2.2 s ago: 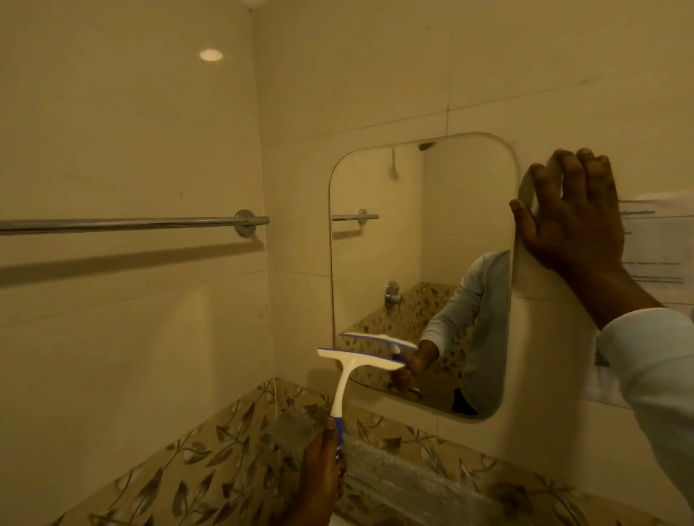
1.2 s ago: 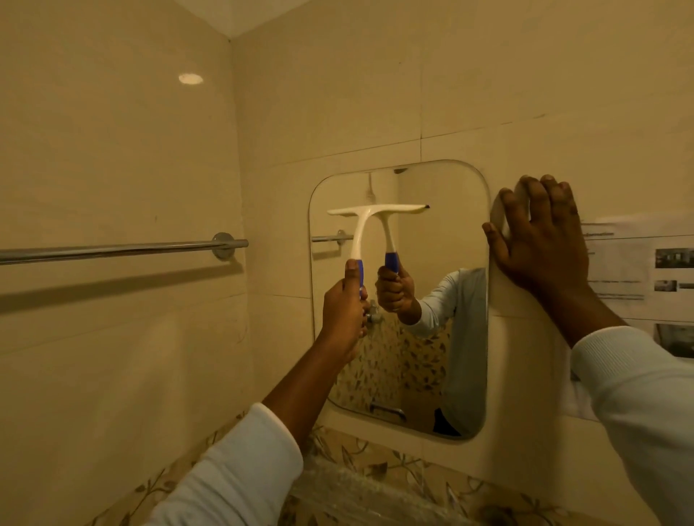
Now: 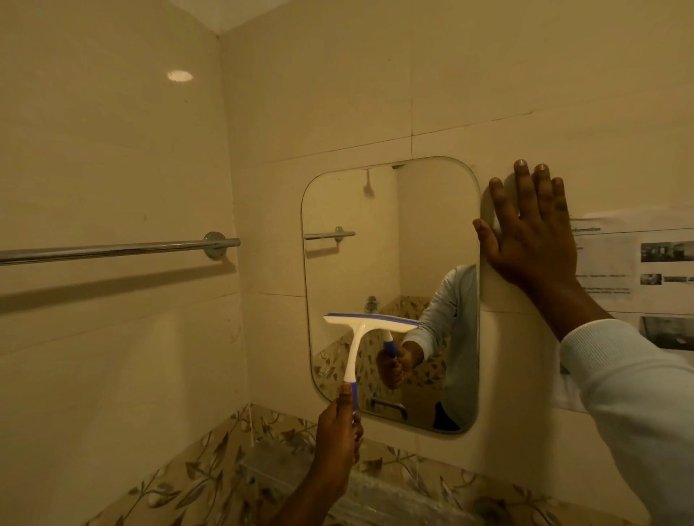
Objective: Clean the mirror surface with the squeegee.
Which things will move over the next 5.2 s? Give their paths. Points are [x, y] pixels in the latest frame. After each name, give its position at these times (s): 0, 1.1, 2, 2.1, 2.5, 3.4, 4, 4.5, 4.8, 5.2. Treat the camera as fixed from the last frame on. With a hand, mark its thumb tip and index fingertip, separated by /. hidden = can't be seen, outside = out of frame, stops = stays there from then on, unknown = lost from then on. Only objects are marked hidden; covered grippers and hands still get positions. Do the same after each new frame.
white squeegee with blue handle: [354, 352] [375, 218] [377, 355] [376, 367] [374, 407] [372, 282] [395, 214] [395, 270] [397, 303] [404, 353]
left hand: [346, 386]/[360, 418] [369, 246]/[383, 280] [369, 391]/[380, 418] [367, 404]/[377, 432] [366, 446]/[376, 477] [371, 319]/[389, 352] [391, 241]/[404, 278] [393, 302]/[403, 336] [395, 339]/[403, 372] [401, 389]/[408, 426]

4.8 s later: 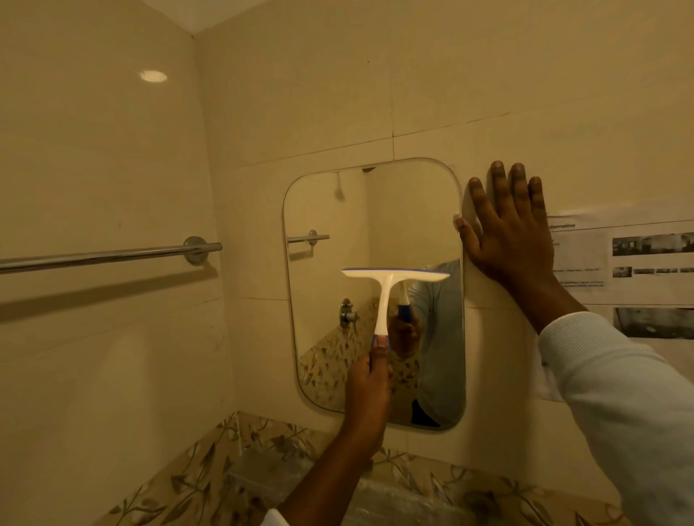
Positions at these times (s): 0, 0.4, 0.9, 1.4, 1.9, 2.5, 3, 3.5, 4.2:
white squeegee with blue handle: [384, 304] [392, 352] [401, 406] [403, 454] [328, 233] [317, 240] [318, 304] [321, 377] [308, 408]
left hand: [383, 339]/[392, 372] [390, 389]/[398, 425] [395, 444]/[404, 485] [362, 469]/[386, 505] [325, 260]/[344, 295] [311, 265]/[324, 300] [312, 330]/[322, 364] [315, 407]/[322, 443] [300, 441]/[312, 477]

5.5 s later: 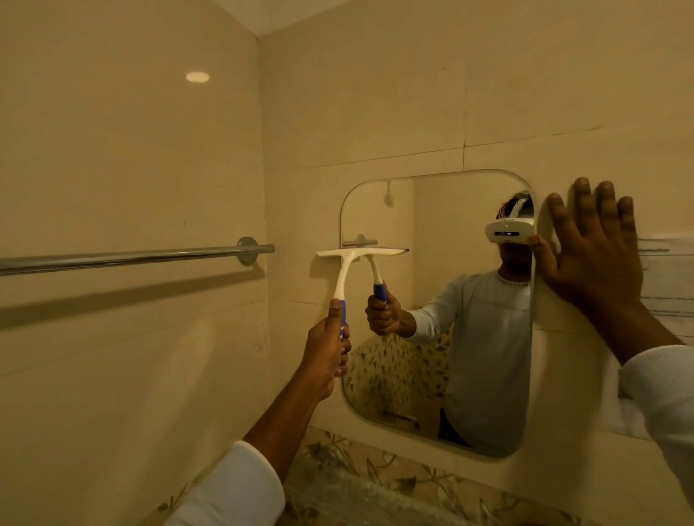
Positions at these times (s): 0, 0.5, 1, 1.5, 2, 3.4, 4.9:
white squeegee with blue handle: [343, 275] [341, 355] [351, 420] [374, 314] [389, 232] [396, 418] [453, 229]
left hand: [338, 300]/[349, 335] [336, 383]/[342, 419] [344, 451]/[348, 492] [369, 346]/[381, 381] [385, 255]/[396, 292] [392, 454]/[396, 496] [454, 261]/[470, 286]

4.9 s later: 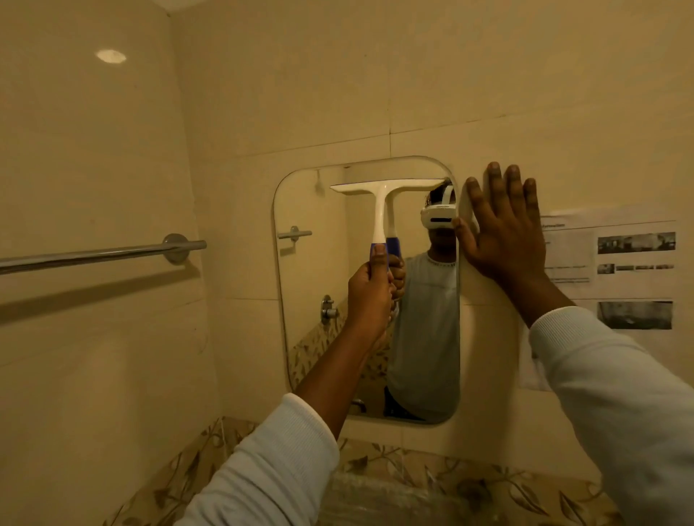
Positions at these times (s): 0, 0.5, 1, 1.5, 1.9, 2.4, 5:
white squeegee with blue handle: [380, 215] [385, 268] [400, 349] [398, 408] [394, 414] [387, 199] [374, 389]
left hand: [382, 245]/[400, 268] [386, 303]/[402, 321] [399, 387]/[407, 413] [396, 449]/[403, 479] [395, 451]/[407, 494] [388, 230]/[407, 261] [361, 451]/[376, 482]
right hand: [458, 220]/[479, 174] [458, 219]/[479, 174] [459, 219]/[480, 174] [459, 218]/[479, 173] [460, 219]/[480, 174] [471, 216]/[480, 175] [479, 220]/[491, 190]

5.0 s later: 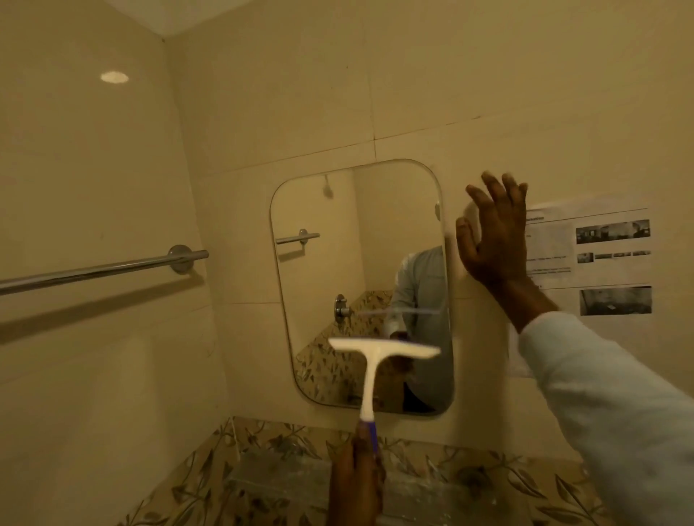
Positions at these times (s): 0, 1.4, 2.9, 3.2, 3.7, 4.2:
white squeegee with blue handle: [370, 383] [334, 213] [318, 217] [346, 213] [417, 207] [471, 204]
left hand: [359, 441]/[374, 469] [281, 281]/[265, 209] stops
right hand: [460, 218]/[471, 188] [345, 251]/[348, 245] [339, 209]/[332, 201] [374, 207]/[367, 193] [461, 202]/[446, 186] [527, 206]/[504, 183]

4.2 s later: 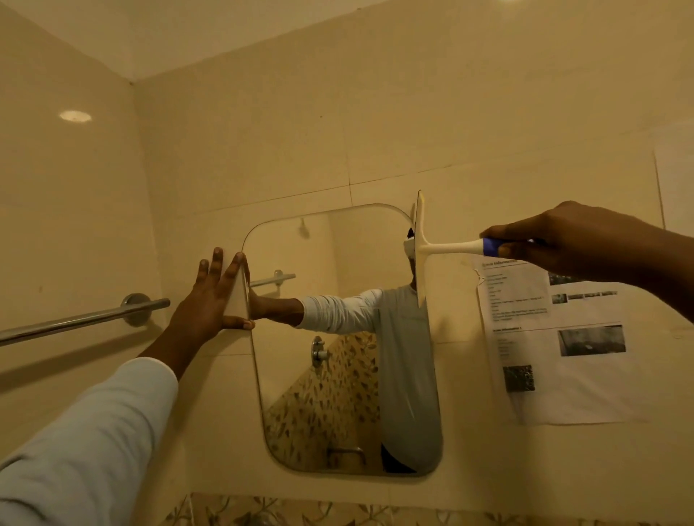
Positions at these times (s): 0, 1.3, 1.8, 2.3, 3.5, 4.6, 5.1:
white squeegee with blue handle: [450, 248] [273, 363] [332, 349] [422, 337] [259, 326] [417, 296] [436, 303]
right hand: [505, 251]/[480, 229] [303, 369]/[291, 349] [365, 356]/[350, 338] [462, 347]/[440, 312] [293, 338]/[282, 319] [454, 305]/[433, 273] [473, 313]/[452, 278]

